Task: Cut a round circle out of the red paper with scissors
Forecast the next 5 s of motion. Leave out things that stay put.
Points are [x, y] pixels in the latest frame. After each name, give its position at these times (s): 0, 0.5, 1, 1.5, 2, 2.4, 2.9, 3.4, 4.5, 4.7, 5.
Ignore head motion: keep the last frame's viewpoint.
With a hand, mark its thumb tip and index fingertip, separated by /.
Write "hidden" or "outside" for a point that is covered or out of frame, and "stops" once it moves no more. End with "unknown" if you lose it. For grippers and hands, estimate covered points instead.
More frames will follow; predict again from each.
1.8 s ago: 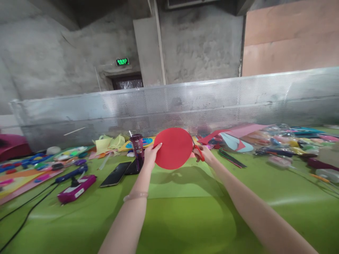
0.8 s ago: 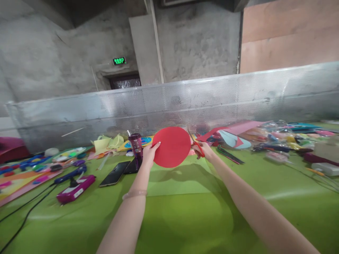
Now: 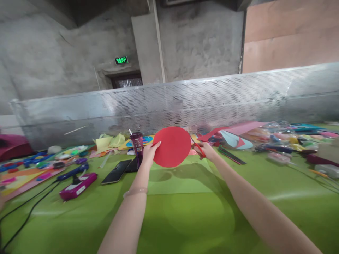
right hand: [193, 148]/[193, 149] [192, 148]/[197, 151] [192, 149]/[196, 152] [193, 149]/[197, 152] stops

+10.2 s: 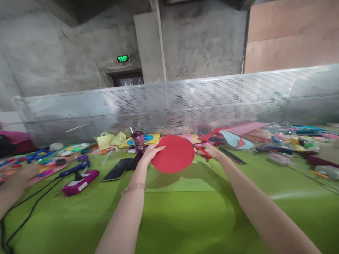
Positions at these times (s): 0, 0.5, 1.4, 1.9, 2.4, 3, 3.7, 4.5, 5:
red paper circle: [173, 154] [173, 154] [174, 164] [164, 141] [174, 164] [171, 158] [171, 164] [171, 165] [163, 164]
red-handled scissors: [199, 148] [199, 148] [203, 144] [207, 140] [206, 140] [205, 140] [203, 142] [205, 143] [213, 144]
left hand: [166, 147]/[165, 146] [165, 147]/[166, 146] [169, 154]/[169, 154] [156, 145]/[157, 146] [167, 155]/[167, 159] [161, 149]/[162, 153] [162, 152]/[160, 159] [162, 154]/[158, 159] [156, 154]/[157, 153]
right hand: [195, 153]/[201, 155] [195, 153]/[200, 154] [200, 144]/[202, 149] [206, 141]/[206, 145] [205, 142]/[207, 145] stops

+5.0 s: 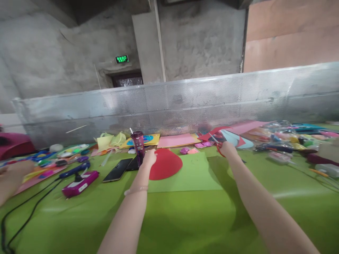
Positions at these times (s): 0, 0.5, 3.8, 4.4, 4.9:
red-handled scissors: [213, 143] [221, 144] hidden [176, 182] [206, 137]

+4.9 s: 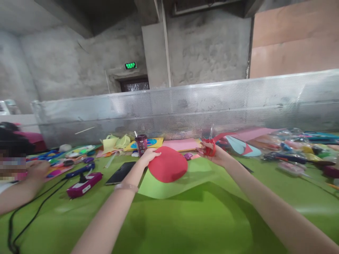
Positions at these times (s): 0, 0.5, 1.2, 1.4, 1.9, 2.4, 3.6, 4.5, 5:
red paper circle: [168, 164] [164, 156] [168, 158] [168, 159] [168, 161] [169, 162] [169, 163] stops
red-handled scissors: [210, 143] [195, 177] [189, 198] [189, 198] [190, 198] [190, 198] [190, 195] [188, 166] [199, 154]
light green paper sheet: [188, 178] [175, 171] [178, 175] stops
left hand: [163, 154]/[162, 152] [157, 152]/[155, 152] [159, 153]/[159, 153] [159, 153]/[158, 153] [160, 154]/[159, 154] [159, 154]/[160, 154] [161, 155]/[160, 155] [174, 162]/[174, 166] [117, 142]/[131, 139]
right hand: [203, 142]/[201, 145] [196, 180]/[200, 180] [199, 198]/[203, 197] [199, 197]/[204, 197] [201, 197]/[204, 199] [201, 196]/[201, 198] [199, 195]/[201, 198] [192, 167]/[194, 164] [201, 156]/[203, 155]

